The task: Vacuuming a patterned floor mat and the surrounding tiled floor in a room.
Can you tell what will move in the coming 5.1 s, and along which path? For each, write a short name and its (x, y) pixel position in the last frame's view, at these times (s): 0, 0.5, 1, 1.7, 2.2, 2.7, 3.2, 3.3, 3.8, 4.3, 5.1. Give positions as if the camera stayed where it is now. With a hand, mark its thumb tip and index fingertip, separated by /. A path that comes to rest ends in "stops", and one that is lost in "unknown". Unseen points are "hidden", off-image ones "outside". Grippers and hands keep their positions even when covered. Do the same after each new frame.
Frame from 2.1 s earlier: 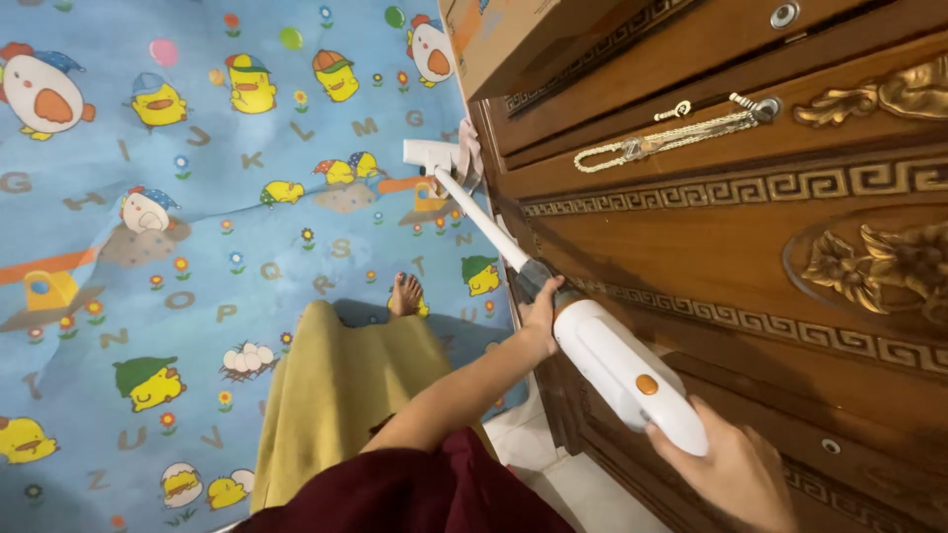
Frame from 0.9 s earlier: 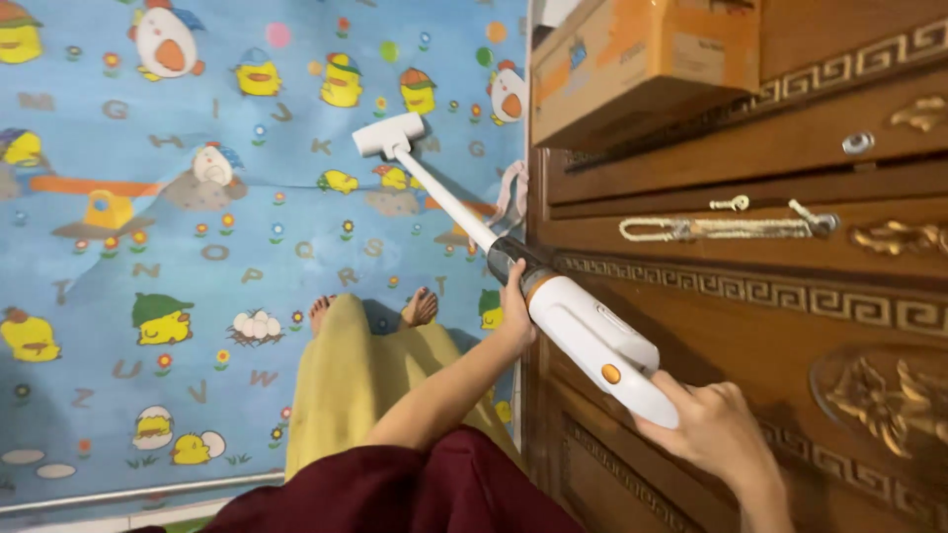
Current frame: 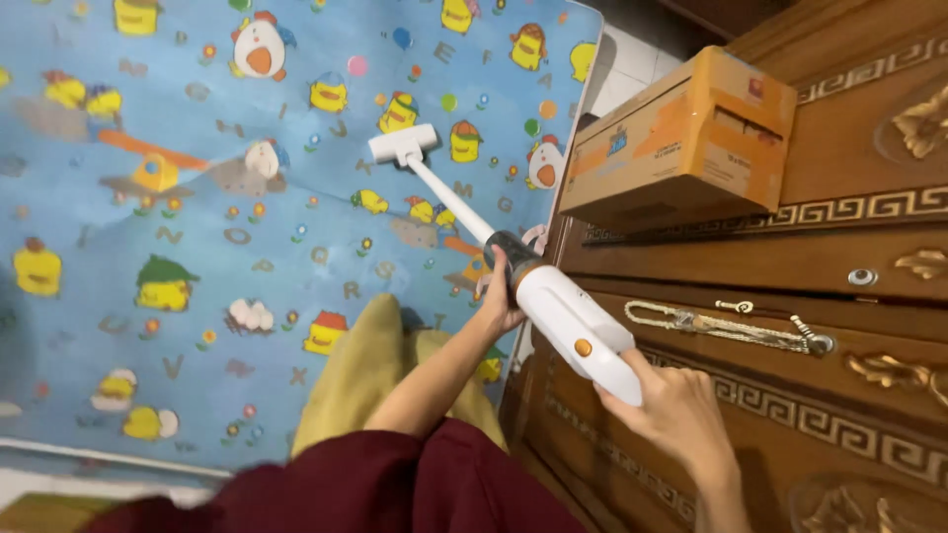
white stick vacuum cleaner: (514, 258) (527, 298) (574, 408) (480, 400) (546, 441) (528, 430) (552, 434) (541, 431) (447, 415) (537, 449) (470, 351)
left hand: (489, 238)/(539, 240) (526, 270)/(544, 280) (563, 368)/(580, 372) (474, 360)/(494, 358) (539, 396)/(556, 399) (523, 381)/(540, 388) (544, 383)/(561, 380) (527, 376)/(548, 372) (431, 358)/(459, 350) (524, 396)/(545, 392) (451, 304)/(475, 299)
right hand: (606, 387)/(618, 352) (629, 440)/(638, 407) outside/(718, 516) outside/(602, 512) outside outside outside outside (581, 530)/(575, 501) outside (623, 431)/(605, 395)

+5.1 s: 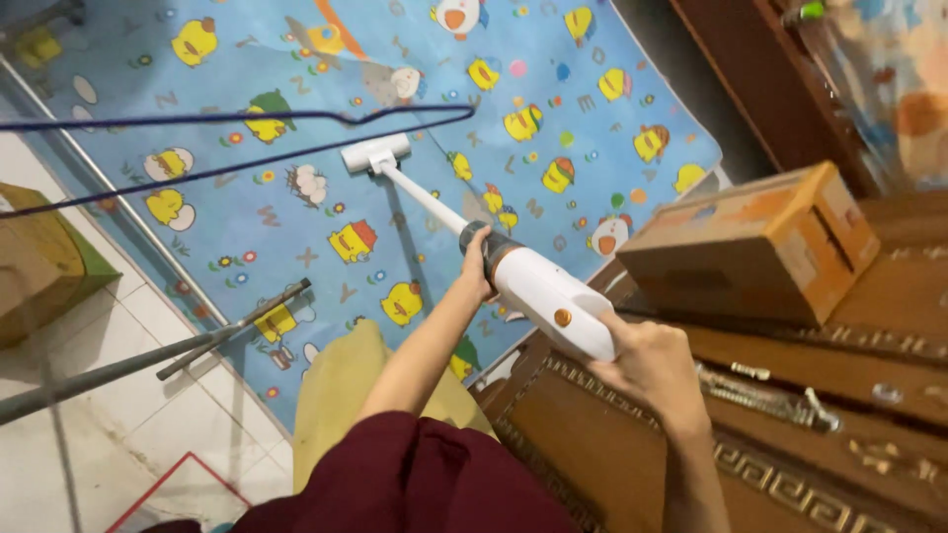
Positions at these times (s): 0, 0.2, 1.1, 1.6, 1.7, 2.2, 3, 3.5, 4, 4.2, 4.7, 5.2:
white stick vacuum cleaner: (490, 249) (501, 243) (449, 95) (416, 41) (420, 47) (527, 70) (557, 12) outside outside outside outside outside
left hand: (489, 224)/(508, 239) (492, 221)/(517, 231) (430, 86)/(465, 107) (401, 52)/(426, 68) (406, 57)/(430, 71) (510, 78)/(535, 94) (558, 24)/(555, 51) outside outside outside outside outside
right hand: (591, 360)/(598, 313) (623, 352)/(617, 302) (547, 145)/(565, 114) (508, 78)/(520, 53) (513, 91)/(522, 62) (630, 120)/(632, 89) (676, 41)/(685, 12) outside outside outside outside outside

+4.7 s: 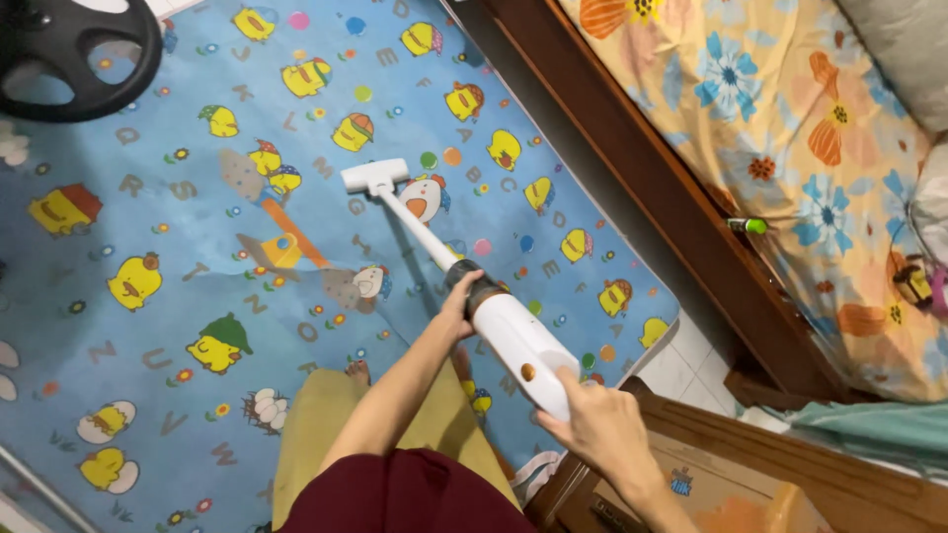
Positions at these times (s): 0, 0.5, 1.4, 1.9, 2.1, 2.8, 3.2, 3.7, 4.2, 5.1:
white stick vacuum cleaner: (476, 289) (529, 229) (598, 204) (575, 140) (557, 109) (611, 121) (643, 126) (627, 94) (561, 23) (619, 42)
left hand: (481, 268)/(494, 280) (525, 220)/(535, 237) (589, 196)/(580, 217) (562, 143)/(570, 157) (546, 114)/(552, 129) (600, 126)/(603, 144) (629, 123)/(624, 146) (611, 95)/(606, 113) (546, 37)/(551, 56) (608, 48)/(600, 75)
right hand: (536, 417)/(554, 373) (584, 332)/(606, 306) (699, 283)/(709, 251) (663, 206)/(679, 178) (639, 167)/(657, 142) (715, 160)/(720, 135) (762, 163)/(771, 139) (737, 137)/(744, 106) (647, 66)/(654, 44) (742, 63)/(743, 24)

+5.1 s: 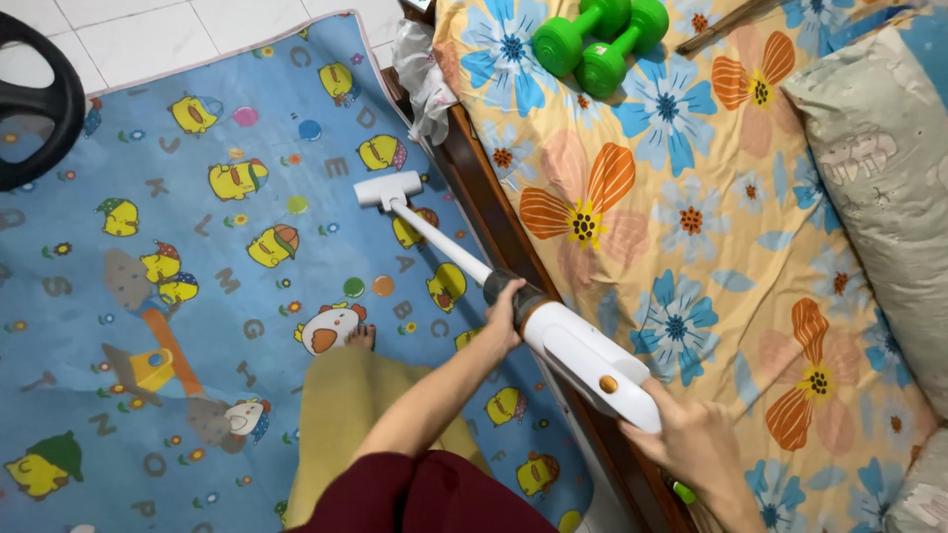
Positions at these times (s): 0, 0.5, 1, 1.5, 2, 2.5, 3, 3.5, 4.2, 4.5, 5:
white stick vacuum cleaner: (517, 299) (450, 269) (442, 262) (446, 284) (455, 294) (458, 303) (426, 330) (399, 291) (251, 33) (218, 10) outside
left hand: (521, 280)/(517, 294) (460, 247)/(469, 263) (459, 247)/(468, 266) (465, 265)/(474, 283) (469, 268)/(476, 283) (469, 278)/(479, 291) (428, 299)/(440, 306) (400, 256)/(413, 268) (252, 17)/(295, 25) (243, 0)/(285, 4) outside
right hand: (621, 425)/(634, 373) (502, 394)/(525, 356) (489, 391)/(516, 351) (484, 416)/(516, 378) (487, 428)/(518, 400) (495, 443)/(523, 418) (488, 478)/(506, 441) (473, 435)/(484, 386) outside outside outside

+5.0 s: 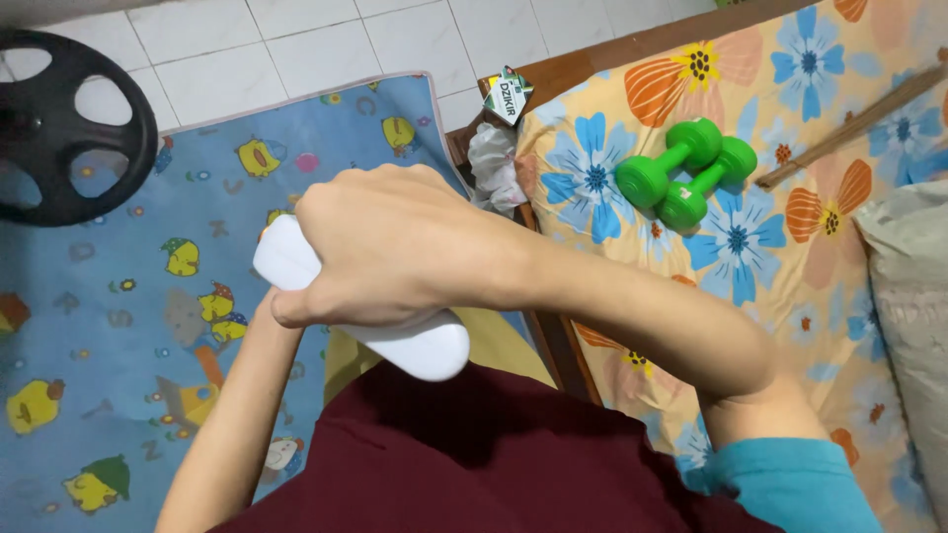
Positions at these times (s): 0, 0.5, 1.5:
white stick vacuum cleaner: (326, 289) (364, 325) outside
left hand: (340, 215)/(371, 215) (339, 226)/(389, 232) (514, 450)/(525, 462)
right hand: (292, 311)/(351, 272) (355, 361)/(393, 310) outside

